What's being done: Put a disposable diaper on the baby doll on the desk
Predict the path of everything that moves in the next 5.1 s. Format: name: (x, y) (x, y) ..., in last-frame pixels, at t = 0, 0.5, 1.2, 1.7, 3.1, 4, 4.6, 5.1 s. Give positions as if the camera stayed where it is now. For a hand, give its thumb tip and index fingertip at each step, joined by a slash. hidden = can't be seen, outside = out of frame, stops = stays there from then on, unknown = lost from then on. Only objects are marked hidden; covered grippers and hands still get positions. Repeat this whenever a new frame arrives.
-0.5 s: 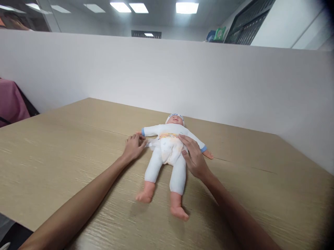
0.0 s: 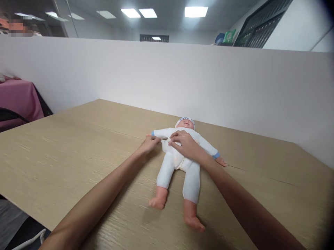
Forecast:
left hand: (161, 139)/(159, 144) (173, 135)/(170, 138) (158, 141)/(156, 145) (166, 135)/(162, 140) (175, 134)/(172, 136) (181, 167)/(171, 166) (178, 167)/(173, 166) (177, 164)/(168, 156)
right hand: (169, 141)/(170, 145) (173, 140)/(179, 139) (173, 138)/(170, 129) (169, 141)/(168, 149) (180, 136)/(181, 134) (184, 171)/(187, 170) (183, 172)/(184, 172) (186, 170)/(195, 169)

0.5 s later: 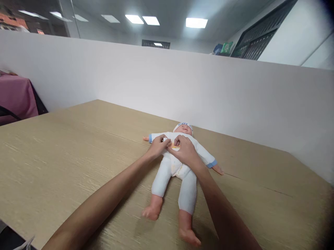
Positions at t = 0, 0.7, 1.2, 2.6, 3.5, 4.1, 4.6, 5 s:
left hand: (170, 140)/(167, 143) (155, 146)/(152, 149) (163, 140)/(159, 145) (172, 140)/(169, 141) (177, 174)/(166, 172) (174, 174)/(169, 173) (173, 171)/(165, 162) (173, 172)/(165, 164)
right hand: (169, 146)/(176, 145) (170, 143)/(167, 134) (166, 147)/(164, 154) (177, 142)/(178, 140) (180, 178)/(183, 178) (179, 180)/(179, 180) (182, 177)/(191, 176) (182, 178)/(184, 179)

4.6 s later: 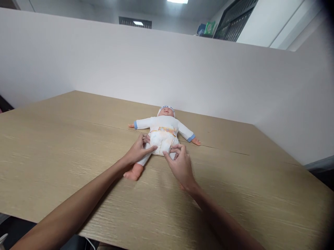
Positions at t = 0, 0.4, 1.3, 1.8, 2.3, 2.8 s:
left hand: (157, 146)/(150, 140) (158, 147)/(151, 142) (159, 147)/(152, 148) (156, 142)/(153, 145) (155, 141)/(152, 143) (147, 131)/(144, 131)
right hand: (165, 150)/(173, 149) (165, 151)/(168, 152) (165, 150)/(167, 152) (166, 149)/(167, 151) (168, 148)/(171, 150) (189, 141)/(191, 139)

